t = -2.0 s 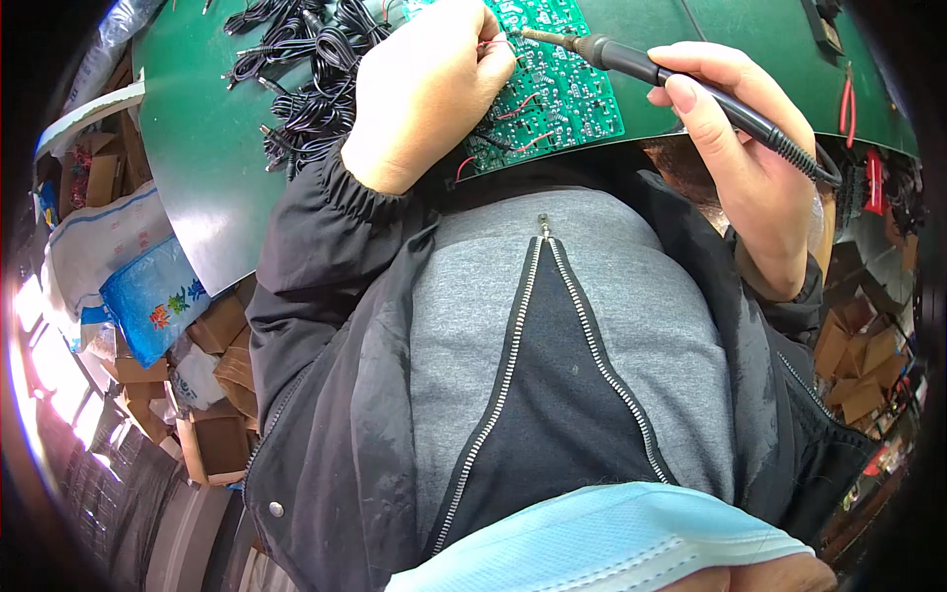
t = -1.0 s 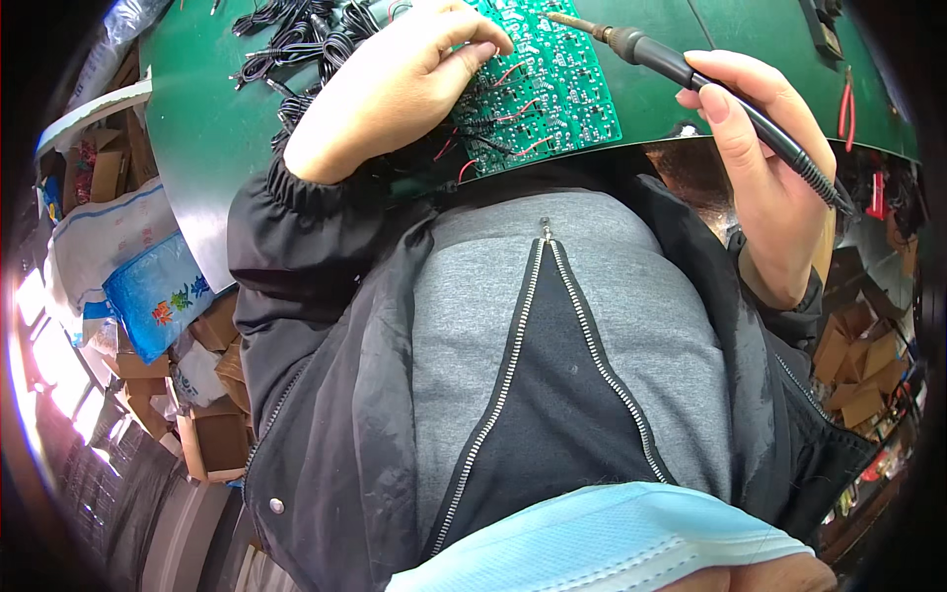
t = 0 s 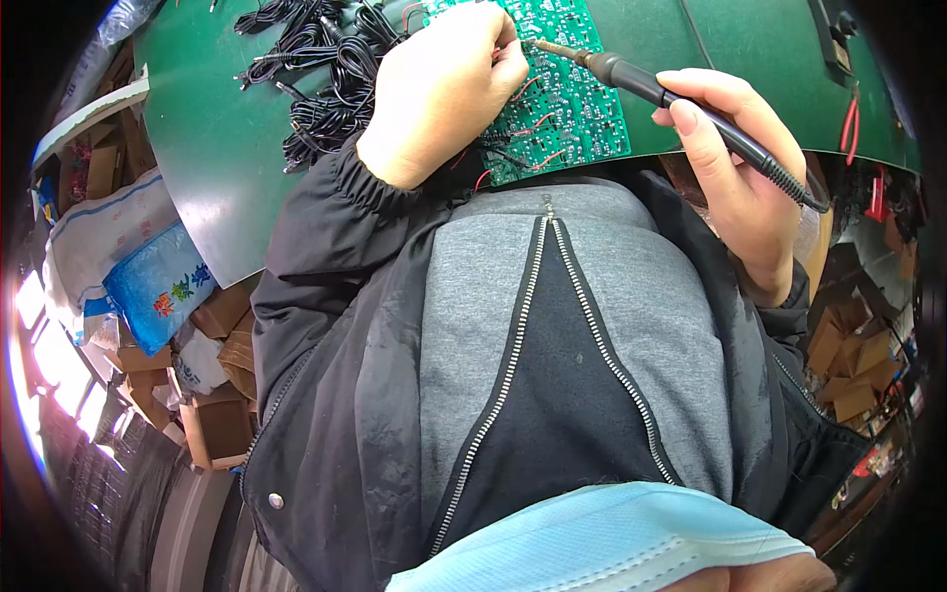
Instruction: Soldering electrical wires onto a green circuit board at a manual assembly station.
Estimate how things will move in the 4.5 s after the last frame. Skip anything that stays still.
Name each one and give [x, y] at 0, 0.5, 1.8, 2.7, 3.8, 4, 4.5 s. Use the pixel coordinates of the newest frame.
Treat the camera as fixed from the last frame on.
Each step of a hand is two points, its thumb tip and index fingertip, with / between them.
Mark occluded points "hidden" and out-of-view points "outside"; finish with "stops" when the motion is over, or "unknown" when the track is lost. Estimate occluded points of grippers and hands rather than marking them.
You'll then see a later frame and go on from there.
black soldering iron: [670, 98] [689, 81] [694, 51] [667, 73] [669, 56] [667, 57] [683, 41]
left hand: [518, 47]/[501, 42] [521, 48]/[505, 46] [507, 12]/[491, 7] [508, 28]/[491, 23] [508, 19]/[497, 11] [510, 21]/[499, 13] [509, 13]/[496, 11]
right hand: [677, 111]/[666, 82] [709, 98]/[693, 62] [709, 62]/[694, 29] [670, 81]/[654, 51] [676, 64]/[660, 35] [673, 66]/[654, 37] [688, 57]/[674, 24]

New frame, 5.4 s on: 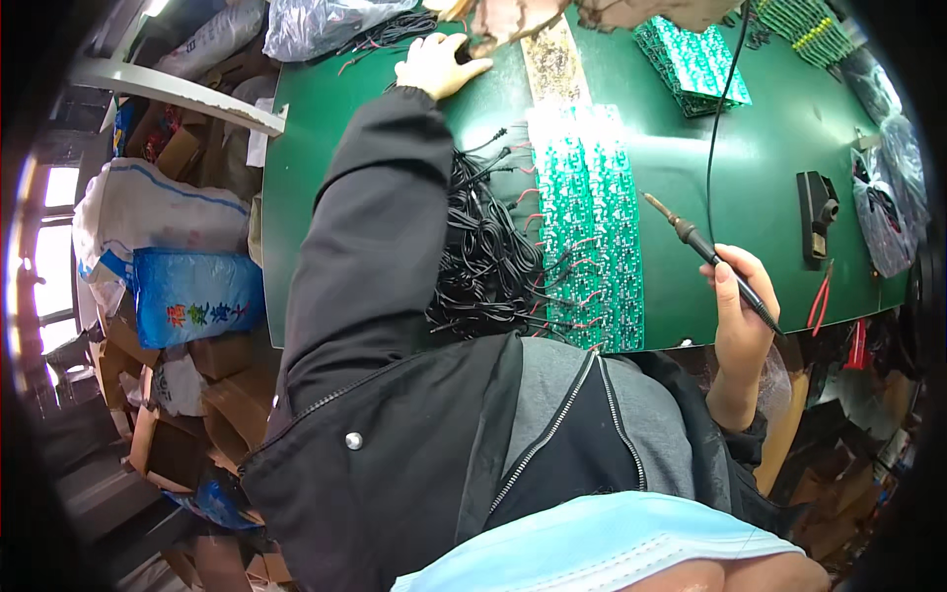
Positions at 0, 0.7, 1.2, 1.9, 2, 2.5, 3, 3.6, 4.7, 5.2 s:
black soldering iron: [710, 256] [719, 276] [722, 263] [727, 281] [728, 280] [726, 277] [732, 280] [739, 276] [736, 290] [727, 288]
bundled black cable with red lead: hidden hidden [355, 50] [340, 121] [325, 117] [349, 108] [371, 100] hidden [363, 161] [367, 145]
bundled black cable: hidden hidden hidden hidden hidden hidden [411, 16] [434, 20] [406, 99] [406, 99]
left hand: [485, 65]/[457, 37] [377, 56]/[358, 74] [336, 4]/outside [291, 71]/[305, 70] [264, 73]/[272, 75] [348, 115]/[339, 126] [368, 58]/[378, 67] [410, 25]/[404, 16] [354, 143]/[344, 144] [380, 91]/[367, 104]
right hand: [720, 267]/[718, 250] [730, 288]/[727, 267] [732, 273]/[729, 253] [741, 291]/[736, 270] [742, 290]/[737, 268] [742, 288]/[737, 268] [752, 294]/[747, 273] [755, 284]/[750, 268] [759, 306]/[752, 286] [752, 306]/[745, 283]

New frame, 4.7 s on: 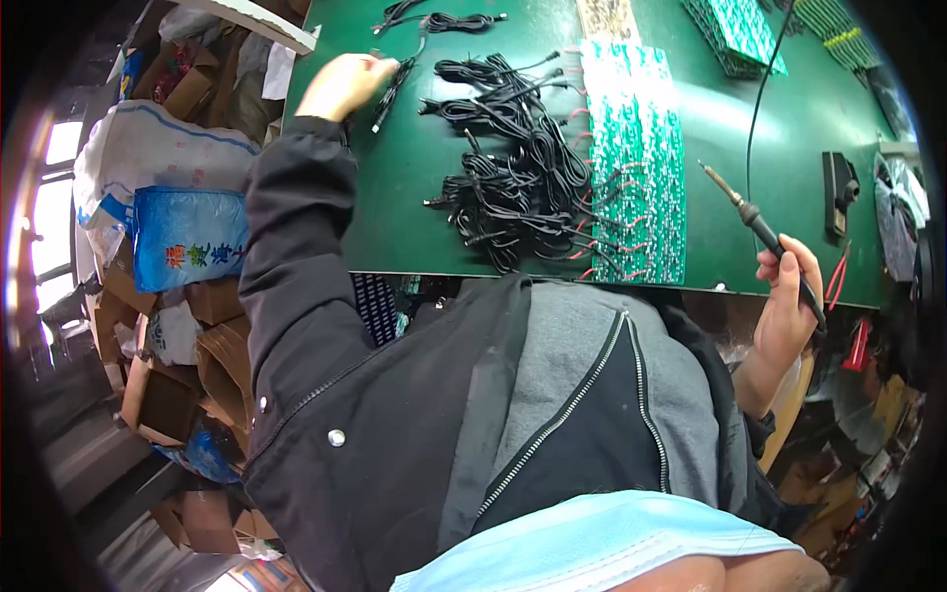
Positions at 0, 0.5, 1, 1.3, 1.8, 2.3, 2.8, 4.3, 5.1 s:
black soldering iron: [768, 237] [763, 231] [753, 210] [746, 218] [729, 205] [724, 201] [720, 204] hidden hidden
left hand: [392, 64]/[379, 68] [420, 22]/[404, 34] [625, 124]/[621, 119] [634, 141]/[629, 130] [640, 145]/[633, 134] [636, 144]/[628, 135] stops
right hand: [790, 254]/[782, 237] [786, 250]/[778, 229] [766, 222]/[761, 201] [754, 228]/[750, 210] [732, 211]/[727, 193] [732, 206]/[726, 190] [722, 208]/[720, 187] [656, 19]/[649, 9] [643, 11]/[632, 4]

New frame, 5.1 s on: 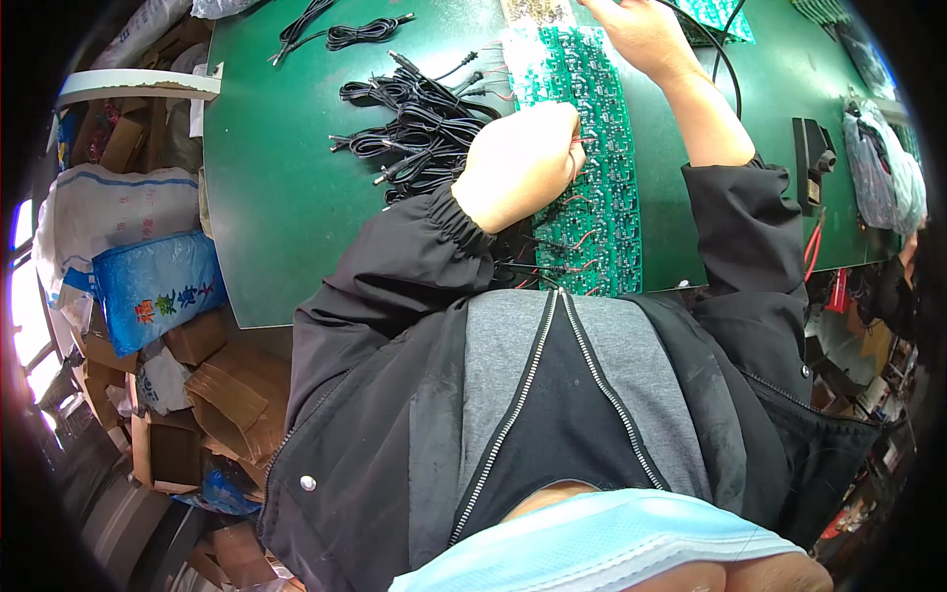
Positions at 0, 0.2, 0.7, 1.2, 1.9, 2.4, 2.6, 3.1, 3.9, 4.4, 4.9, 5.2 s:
black soldering iron: hidden [684, 28] [694, 201] [687, 195] [700, 199] [718, 187] [720, 186] [707, 186] [683, 177] [713, 183] [687, 168] [680, 163]
right hand: outside [616, 2]/outside [702, 207]/[693, 186] [691, 200]/[679, 178] [707, 205]/[695, 180] [725, 194]/[712, 169] [729, 195]/[718, 171] [714, 193]/[703, 167] [677, 184]/[665, 162] [720, 190]/[709, 164] [683, 173]/[676, 153] [674, 170]/[667, 148]

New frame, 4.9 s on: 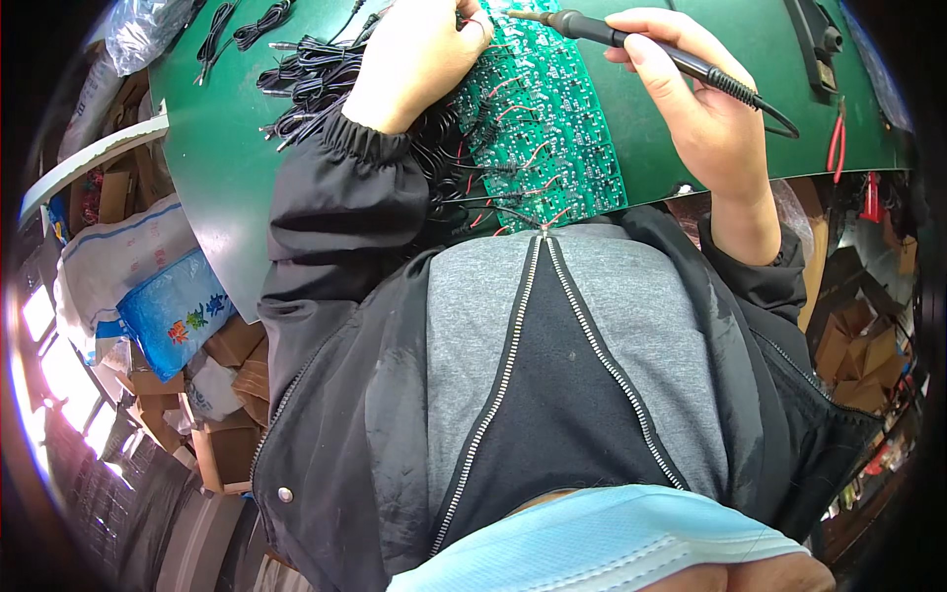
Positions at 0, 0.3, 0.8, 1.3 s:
black soldering iron: [636, 43] [625, 39] [655, 38] [684, 43]
left hand: [483, 12]/[466, 11] [482, 17]/[467, 15] [482, 19]/[467, 15] outside
right hand: [633, 50]/[617, 28] [620, 48]/[603, 25] [652, 45]/[638, 22] [687, 49]/[669, 28]

